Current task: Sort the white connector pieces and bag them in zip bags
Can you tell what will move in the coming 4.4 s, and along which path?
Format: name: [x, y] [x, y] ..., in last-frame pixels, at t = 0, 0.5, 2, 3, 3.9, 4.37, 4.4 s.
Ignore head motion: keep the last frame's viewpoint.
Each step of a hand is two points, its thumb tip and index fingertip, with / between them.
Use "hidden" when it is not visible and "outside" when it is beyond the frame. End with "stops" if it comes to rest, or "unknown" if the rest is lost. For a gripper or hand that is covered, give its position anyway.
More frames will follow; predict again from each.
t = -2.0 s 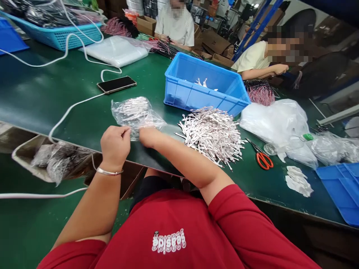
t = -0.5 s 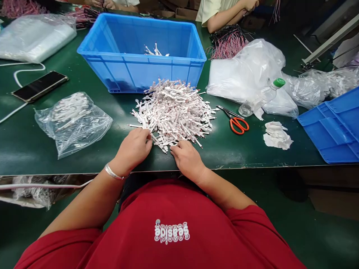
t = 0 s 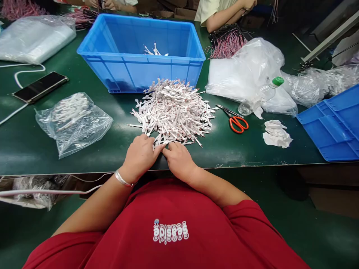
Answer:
small bunch of white connectors: hidden hidden [148, 138] [133, 135] [137, 137] [134, 139] [133, 139]
left hand: [163, 145]/[154, 147] [156, 143]/[154, 144] [137, 143]/[138, 144] [141, 135]/[144, 137] [142, 133]/[144, 132] [134, 128]/[132, 127] [135, 129]/[134, 128]
right hand: [166, 153]/[162, 151] [166, 155]/[166, 152] [167, 139]/[164, 134] [136, 132]/[131, 125] [140, 133]/[141, 130] [151, 152]/[151, 157] [151, 150]/[152, 155]

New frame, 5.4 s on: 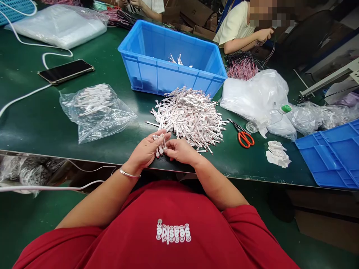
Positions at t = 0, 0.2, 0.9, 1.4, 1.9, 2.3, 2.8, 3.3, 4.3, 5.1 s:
small bunch of white connectors: [159, 145] [159, 145] [168, 149] [167, 154] [166, 157] [167, 156] [162, 155] [163, 157] [167, 156] [167, 155]
left hand: [166, 137]/[166, 131] [166, 137]/[165, 135] [175, 146]/[180, 144] [163, 133]/[177, 147] [175, 151]/[179, 153] [174, 149]/[178, 153] [170, 145]/[171, 149] [167, 146]/[170, 146] [165, 145]/[170, 145] [164, 144]/[170, 143]
right hand: [165, 151]/[167, 153] [163, 152]/[166, 154] [157, 156]/[159, 163] [160, 160]/[160, 166] [162, 164]/[159, 171] [159, 161]/[158, 168] [165, 169]/[164, 171] [176, 159]/[176, 165] [167, 163]/[167, 167] [166, 169]/[167, 177]

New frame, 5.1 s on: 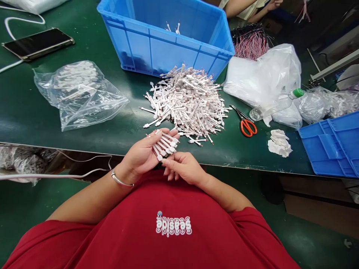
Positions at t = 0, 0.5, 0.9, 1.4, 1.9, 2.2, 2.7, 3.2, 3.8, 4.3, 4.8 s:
clear zip bag of white connectors: [80, 94] [80, 94] [80, 94] [80, 94] [80, 94] [80, 94] [80, 94] [80, 94] [76, 89] [77, 87] [81, 88]
small bunch of white connectors: [164, 145] [177, 154] [175, 149] [170, 151] [168, 151] [168, 152] [153, 150] [96, 119] hidden hidden hidden
left hand: [161, 132]/[167, 132] [185, 169]/[196, 138] [179, 168]/[179, 117] [161, 131]/[174, 134] [148, 124]/[173, 133] [147, 123]/[172, 133] [150, 158]/[170, 157] [114, 127]/[124, 130] [94, 105]/[97, 106] [99, 103]/[92, 93] unknown
right hand: [162, 160]/[164, 167] [189, 134]/[162, 147] [169, 160]/[163, 159] [165, 162]/[160, 161] [162, 162]/[158, 161] [160, 161]/[156, 159] [150, 162]/[149, 167] [126, 145]/[120, 142] [124, 129]/[113, 120] stops

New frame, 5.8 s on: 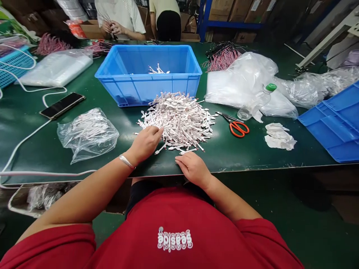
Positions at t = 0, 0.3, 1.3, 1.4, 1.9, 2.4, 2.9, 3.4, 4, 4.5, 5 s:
small bunch of white connectors: hidden hidden [164, 125] [164, 123] [165, 127] [162, 146] [165, 149] [159, 157] [160, 157] [159, 172] [162, 177]
left hand: [160, 137]/[164, 129] [171, 134]/[175, 129] [167, 120]/[163, 123] [165, 116]/[161, 121] [165, 123]/[161, 127] [164, 141]/[163, 137] [142, 128]/[139, 130] [163, 167]/[173, 147] [165, 158]/[174, 149] [166, 170]/[172, 165] [164, 179]/[162, 189]
right hand: [177, 161]/[175, 160] [177, 161]/[175, 161] [171, 135]/[168, 126] [171, 134]/[170, 126] [163, 137]/[166, 117] [161, 158]/[159, 156] [158, 154]/[157, 151] [153, 167]/[150, 167] [157, 162]/[155, 167] [152, 186]/[155, 196] [154, 191]/[156, 191]

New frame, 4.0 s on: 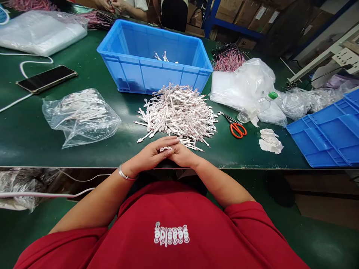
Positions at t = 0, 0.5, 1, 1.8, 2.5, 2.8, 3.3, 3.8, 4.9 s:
small bunch of white connectors: [166, 149] [166, 164] [166, 170] [167, 175] [166, 179] [162, 177] [162, 178] [165, 177] [167, 168]
left hand: [174, 151]/[181, 143] [173, 163]/[177, 158] [168, 172]/[165, 181] [165, 173]/[166, 179] [176, 176]/[181, 175] [170, 173]/[172, 174] [170, 173]/[172, 172] [170, 172]/[174, 170] [168, 159]/[174, 158]
right hand: [162, 155]/[159, 159] [160, 178]/[161, 188] [158, 183]/[158, 183] [164, 178]/[159, 181] [164, 187]/[159, 191] [169, 194]/[167, 194] [172, 185]/[174, 191] [176, 186]/[170, 191] [165, 183]/[165, 178]

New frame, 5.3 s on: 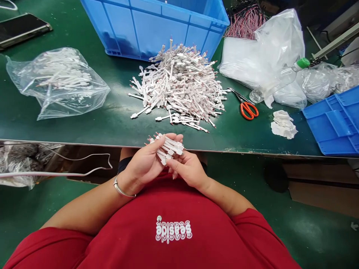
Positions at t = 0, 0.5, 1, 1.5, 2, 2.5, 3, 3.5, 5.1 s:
small bunch of white connectors: [167, 147] [168, 149] [167, 152] [168, 144] [174, 150] [175, 141] [174, 140] [176, 144] hidden
left hand: [165, 136]/[175, 136] [166, 138]/[175, 139] [164, 139]/[174, 141] [171, 132]/[181, 138] [176, 152]/[191, 141] [179, 149]/[180, 115] [178, 152]/[166, 114] [177, 157]/[189, 151] [23, 97]/[29, 101]
right hand: [166, 159]/[166, 161] [158, 166]/[166, 172] [164, 164]/[165, 165] [172, 157]/[165, 171] [185, 139]/[159, 158] [187, 140]/[166, 155] [193, 147]/[166, 155] [190, 144]/[167, 161] [76, 96]/[77, 97]

